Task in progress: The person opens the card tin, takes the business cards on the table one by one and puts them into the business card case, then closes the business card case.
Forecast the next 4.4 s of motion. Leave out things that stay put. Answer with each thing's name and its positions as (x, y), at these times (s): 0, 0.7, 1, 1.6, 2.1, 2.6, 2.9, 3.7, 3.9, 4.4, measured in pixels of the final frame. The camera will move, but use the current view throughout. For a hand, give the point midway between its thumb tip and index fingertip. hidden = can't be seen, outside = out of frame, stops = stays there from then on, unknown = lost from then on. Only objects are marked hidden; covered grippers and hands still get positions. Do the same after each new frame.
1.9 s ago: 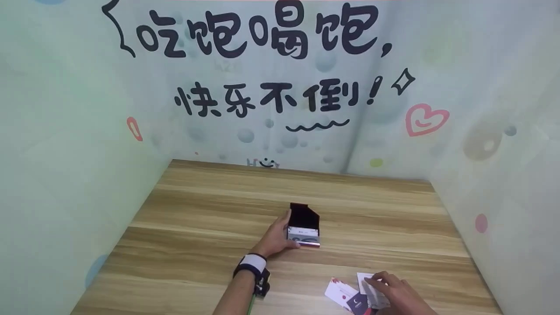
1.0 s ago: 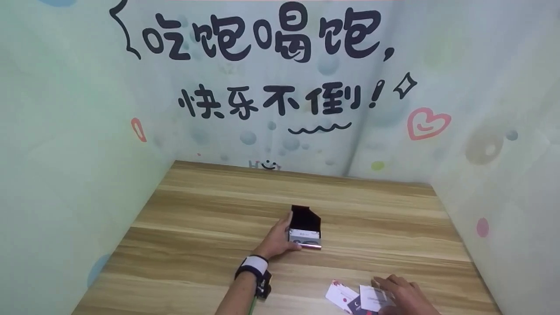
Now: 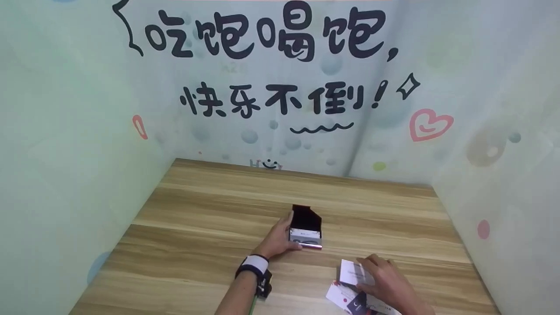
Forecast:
white business card: (357, 273) (335, 240) (327, 235) (312, 227) (302, 226) stops
right hand: (356, 266) (335, 235) (328, 230) (314, 222) (307, 220) stops

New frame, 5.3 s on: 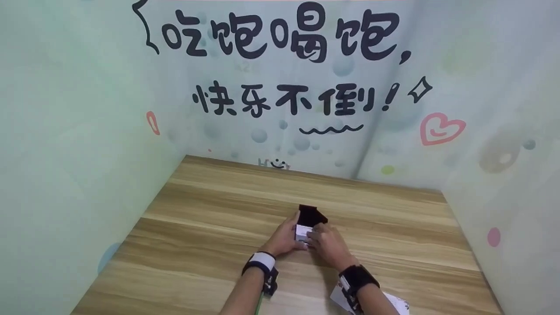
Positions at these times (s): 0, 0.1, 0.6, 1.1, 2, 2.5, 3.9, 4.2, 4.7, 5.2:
white business card: (397, 305) (397, 305) (397, 305) hidden hidden (378, 304) (383, 304) (382, 303) (381, 301) (371, 273)
right hand: (305, 231) (305, 232) (307, 233) (322, 240) (349, 280) (363, 296) (382, 301) (382, 299) (381, 298) (374, 268)

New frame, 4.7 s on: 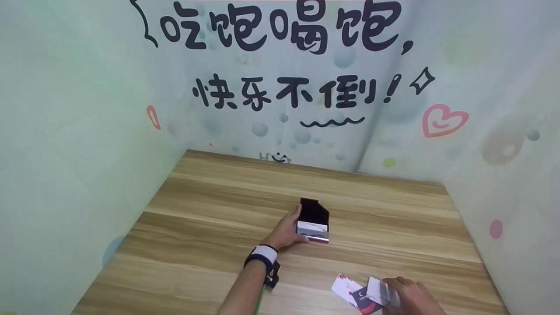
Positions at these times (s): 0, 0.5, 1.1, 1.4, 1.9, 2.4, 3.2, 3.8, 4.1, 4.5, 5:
white business card: (382, 292) (372, 265) (354, 241) (344, 232) (329, 223) (316, 220) (308, 218) (307, 221) (308, 220) (307, 224) (307, 226)
right hand: (382, 289) (375, 260) (356, 237) (348, 229) (333, 221) (322, 215) (315, 214) (315, 215) (309, 219) (308, 226) (308, 229)

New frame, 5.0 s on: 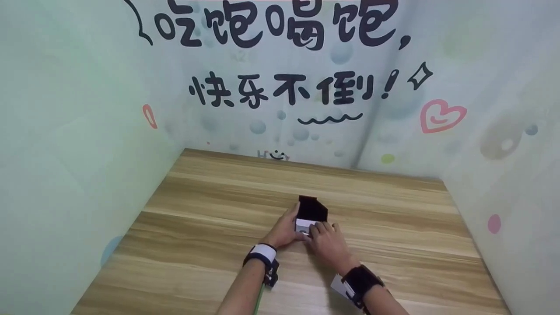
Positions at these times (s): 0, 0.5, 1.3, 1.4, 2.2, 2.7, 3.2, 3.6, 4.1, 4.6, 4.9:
dark business card with red stripe: (369, 295) (369, 295) (371, 300) (371, 300) (368, 295) (366, 285) (359, 262) (353, 246) (338, 228) (326, 220) (317, 217)
right hand: (307, 226) (330, 250) (370, 295) (373, 296) (371, 294) (370, 284) (367, 259) (360, 245) (343, 227) (332, 219) (325, 212)

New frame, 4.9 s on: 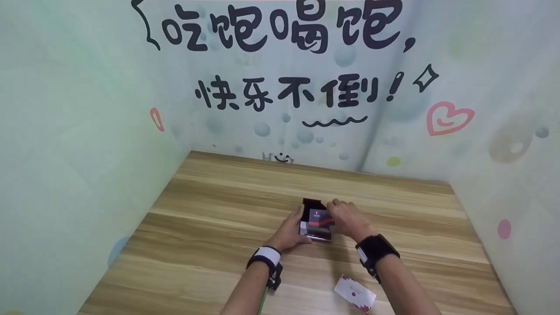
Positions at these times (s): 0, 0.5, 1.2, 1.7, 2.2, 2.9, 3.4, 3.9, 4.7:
dark business card with red stripe: (321, 220) (315, 219) (313, 218) (312, 223) stops
right hand: (330, 215) (323, 213) (320, 213) (318, 218) (320, 226) (314, 228) (323, 242) (342, 258) (353, 285)

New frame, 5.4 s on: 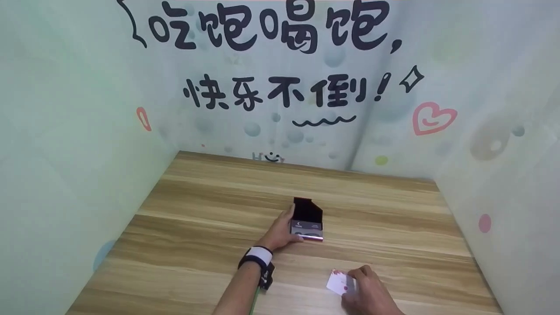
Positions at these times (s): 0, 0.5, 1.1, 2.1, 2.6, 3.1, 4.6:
white business card with red flowers: (342, 283) (341, 282) (332, 251) (316, 223) (307, 218) (304, 218) (303, 225)
right hand: (346, 282) (344, 280) (336, 243) (317, 216) (309, 212) (309, 211) (301, 228)

